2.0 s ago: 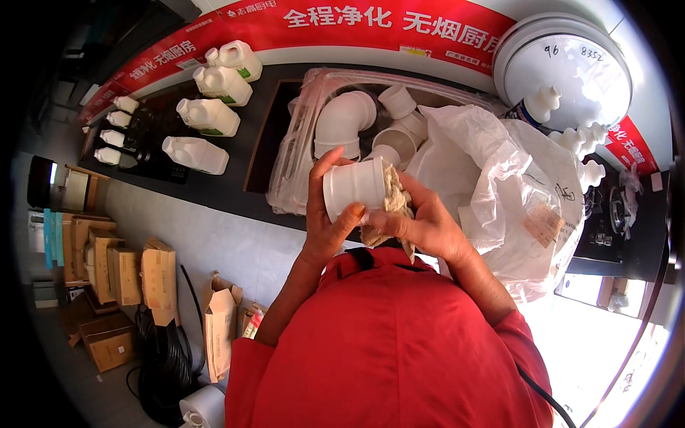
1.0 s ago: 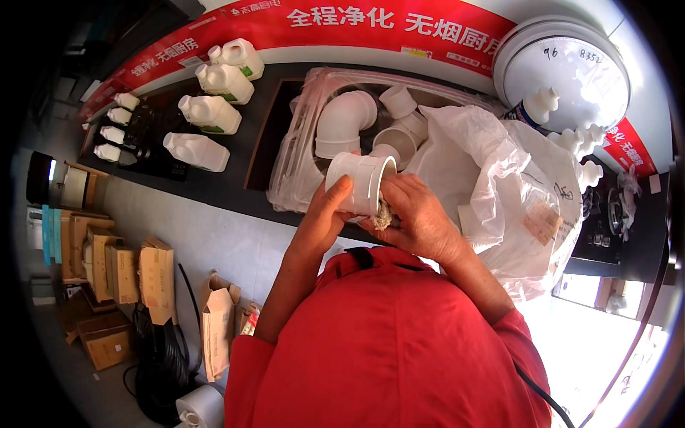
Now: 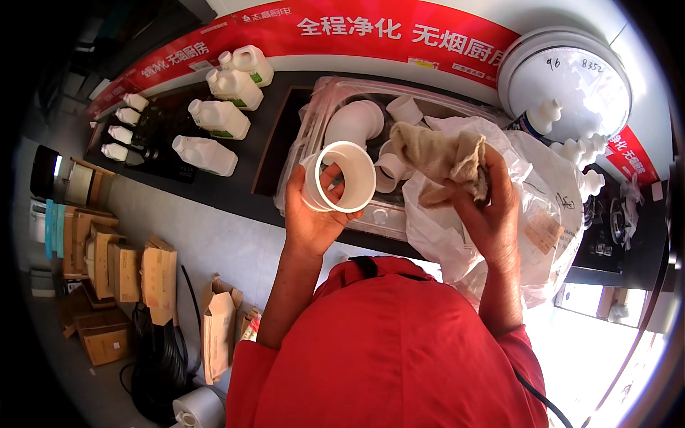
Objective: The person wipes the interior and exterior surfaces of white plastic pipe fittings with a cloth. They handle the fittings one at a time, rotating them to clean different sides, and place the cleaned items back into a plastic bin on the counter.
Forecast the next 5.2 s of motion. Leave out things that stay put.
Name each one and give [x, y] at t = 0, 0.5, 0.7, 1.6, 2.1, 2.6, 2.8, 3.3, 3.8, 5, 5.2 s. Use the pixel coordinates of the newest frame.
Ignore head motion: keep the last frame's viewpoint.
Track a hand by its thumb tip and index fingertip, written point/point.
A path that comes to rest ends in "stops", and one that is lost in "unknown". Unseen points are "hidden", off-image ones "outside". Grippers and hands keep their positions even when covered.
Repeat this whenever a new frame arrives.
white plastic pipe coupling: [339, 178] [354, 191] [318, 177] [341, 190] [325, 182] [337, 189] [334, 188] [354, 194] [377, 173] [363, 177] [367, 172]
beige cloth: [441, 158] [388, 219] [404, 212] [387, 200] [407, 202] [378, 195] [376, 192] [381, 217] [393, 215] [380, 203] [386, 197]
left hand: [294, 166]/[339, 155] [330, 182]/[349, 159] [283, 174]/[311, 151] [299, 176]/[359, 168] [282, 175]/[330, 160] [316, 180]/[348, 167] [320, 181]/[349, 166] [332, 180]/[352, 162] [348, 209]/[354, 152] [344, 170]/[362, 160] [344, 176]/[365, 159]
right hand: [448, 194]/[464, 153] [393, 219]/[382, 201] [417, 195]/[406, 186] [397, 187]/[400, 160] [442, 167]/[435, 162] [419, 175]/[395, 164] [397, 200]/[380, 170] [370, 252]/[366, 215] [398, 197]/[385, 173] [364, 219]/[371, 188] [367, 210]/[372, 181]

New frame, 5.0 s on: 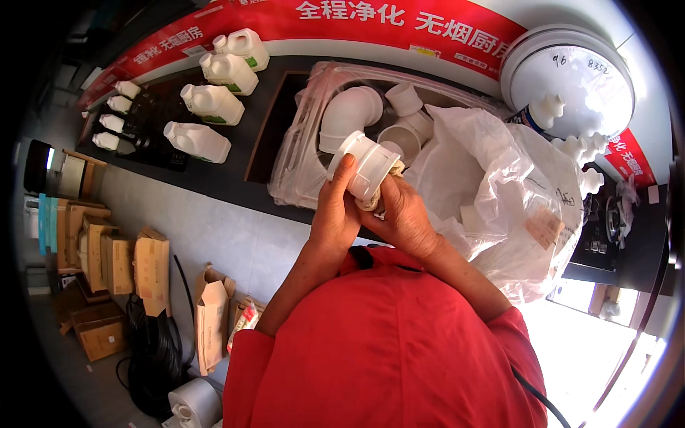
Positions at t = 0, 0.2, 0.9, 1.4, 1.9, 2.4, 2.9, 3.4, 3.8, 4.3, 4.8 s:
white plastic pipe coupling: [363, 166] [367, 160] [319, 158] [351, 206] [372, 200] [338, 165] [360, 192] [358, 179] [352, 174] [353, 175] [335, 170]
beige cloth: [380, 193] [387, 187] [412, 180] [354, 158] [378, 152] [428, 146] [390, 189] [398, 191] [393, 190] [393, 193] [403, 180]
left hand: [343, 158]/[362, 148] [344, 164]/[365, 146] [339, 174]/[310, 138] [374, 212]/[356, 153] [379, 211]/[369, 161] [347, 185]/[323, 134] [368, 208]/[367, 148] [373, 209]/[362, 137] [349, 168]/[346, 134] [353, 185]/[336, 131] [304, 152]/[329, 134]
right hand: [363, 209]/[371, 177] [366, 200]/[372, 169] [424, 193]/[424, 163] [382, 196]/[367, 151] [381, 181]/[384, 158] [416, 170]/[422, 148] [383, 189]/[376, 192] [384, 187]/[380, 188] [377, 209]/[371, 193] [372, 203]/[368, 184] [426, 199]/[416, 169]

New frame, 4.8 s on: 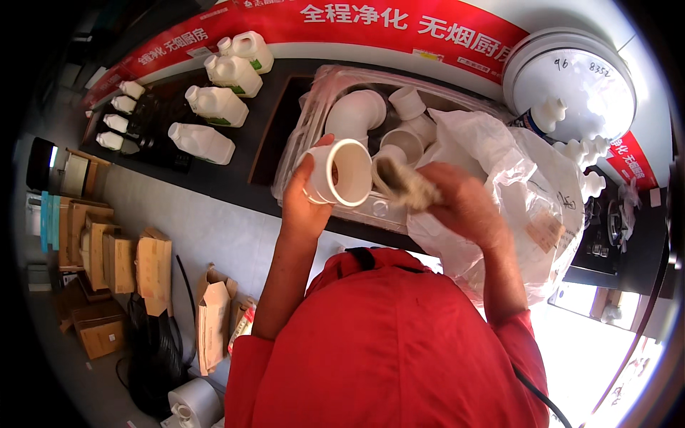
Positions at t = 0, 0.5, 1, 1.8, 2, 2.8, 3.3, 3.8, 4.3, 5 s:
white plastic pipe coupling: [338, 172] [339, 187] [334, 177] [374, 195] [372, 200] [372, 186] [379, 199] [361, 191] [365, 210] [348, 194]
beige cloth: [406, 183] [376, 178] [420, 206] hidden hidden hidden [401, 245] [461, 155] [400, 243] [396, 226]
left hand: [308, 154]/[333, 137] [323, 154]/[357, 148] [303, 155]/[332, 138] [358, 171]/[375, 149] [358, 173]/[372, 152] [357, 169]/[365, 147] [372, 201]/[358, 145] [366, 197]/[343, 144] [327, 197]/[355, 167] [320, 186]/[345, 184]
right hand: [429, 202]/[419, 172] [407, 192]/[393, 173] [431, 202]/[415, 175] [380, 229]/[367, 211] [377, 229]/[358, 210] [376, 226]/[371, 205] [403, 210]/[385, 192] [444, 200]/[450, 161] [399, 220]/[386, 207] [409, 226]/[400, 207]

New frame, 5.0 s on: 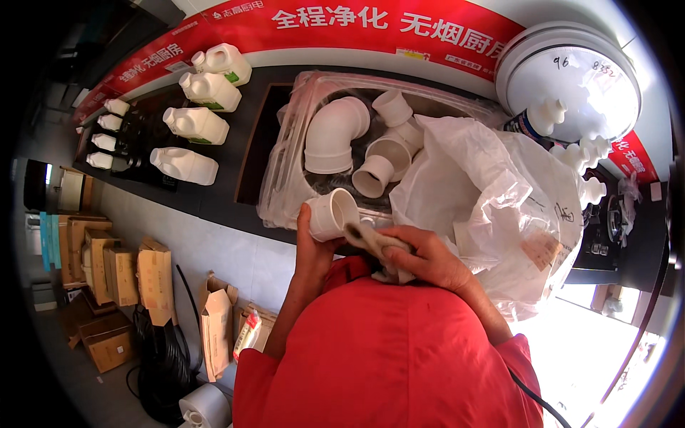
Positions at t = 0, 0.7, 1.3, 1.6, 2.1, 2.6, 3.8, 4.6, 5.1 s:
white plastic pipe coupling: [331, 215] [377, 218] [353, 197] [318, 181] [342, 190] [339, 184] stops
beige cloth: [380, 250] [395, 201] [387, 254] [384, 244] [479, 200] [523, 200] [411, 182] [448, 173] [429, 185]
white plastic pipe coupling: hidden [467, 175] [467, 175] [467, 175] [467, 175] [467, 175] hidden [382, 176] [383, 190]
left hand: [302, 206]/[329, 201] [366, 228]/[365, 188] [351, 216]/[320, 171] [329, 192]/[295, 168] [346, 204]/[324, 168] [388, 198]/[387, 170] [400, 196]/[400, 191] [367, 182]/[371, 184] [368, 190]/[369, 199]
right hand: [393, 251]/[384, 229] [396, 218]/[393, 193] [385, 239]/[367, 242] [397, 244]/[377, 236] [508, 203]/[486, 186] [554, 199]/[537, 171] [422, 210]/[437, 170] [462, 182]/[451, 155] [431, 175]/[440, 148]

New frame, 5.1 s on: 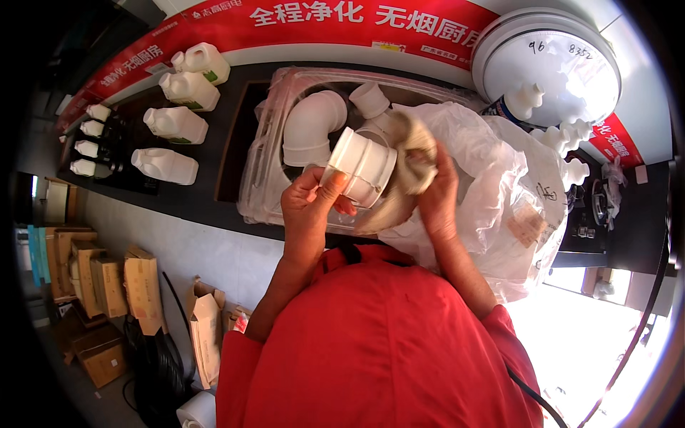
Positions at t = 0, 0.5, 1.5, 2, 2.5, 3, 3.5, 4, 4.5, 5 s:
beige cloth: [407, 169] [383, 172] [403, 195] [391, 181] [388, 187] [405, 206] [388, 175] [395, 198] [383, 189] [361, 167]
white plastic pipe coupling: [359, 168] [354, 153] [352, 157] [358, 160] [360, 171] [370, 203] [360, 169] [362, 196] [352, 186] [344, 197]
left hand: [345, 175]/[347, 184] [348, 172]/[353, 177] [337, 182]/[342, 181] [361, 197]/[357, 190] [361, 208]/[353, 204] [347, 211]/[345, 192] [365, 186]/[342, 143] [326, 188]/[362, 150] [334, 178]/[357, 162] [308, 174]/[343, 159]
right hand: [408, 159]/[416, 133] [391, 174]/[397, 142] [421, 178]/[399, 155] [402, 175]/[388, 152] [386, 197]/[397, 147] [414, 177]/[383, 144] [374, 191]/[398, 142] [403, 169]/[380, 150] [377, 181]/[387, 144] [367, 204]/[370, 159]

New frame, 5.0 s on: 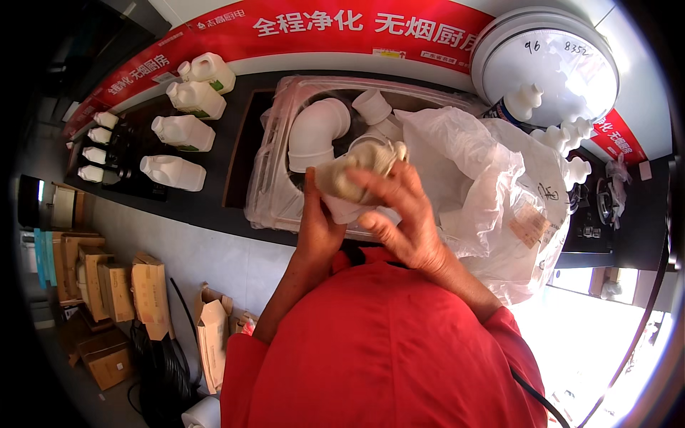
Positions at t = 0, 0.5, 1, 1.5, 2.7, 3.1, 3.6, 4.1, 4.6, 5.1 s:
beige cloth: [361, 171] [375, 169] [350, 183] [375, 178] [371, 176] [394, 165] [352, 165] [377, 174] [368, 192] [398, 170]
white plastic pipe coupling: [345, 200] [336, 202] [347, 213] [342, 206] [343, 191] [317, 177] [337, 193] [336, 184] [348, 201] [345, 209]
left hand: [311, 179]/[345, 164] [296, 186]/[343, 166] [360, 203]/[340, 166] [294, 171]/[352, 165] [361, 215]/[333, 162] [292, 184]/[326, 164] [330, 189]/[338, 164] [295, 169]/[363, 171] [367, 216]/[348, 166] [347, 246]/[344, 173]
right hand: [368, 207]/[370, 163] [384, 173]/[385, 151] [361, 201]/[354, 171] [386, 188]/[377, 159] [364, 188]/[376, 168] [394, 177]/[402, 150] [365, 190]/[365, 151] [387, 181]/[382, 161] [378, 204]/[376, 179] [412, 182]/[409, 165]

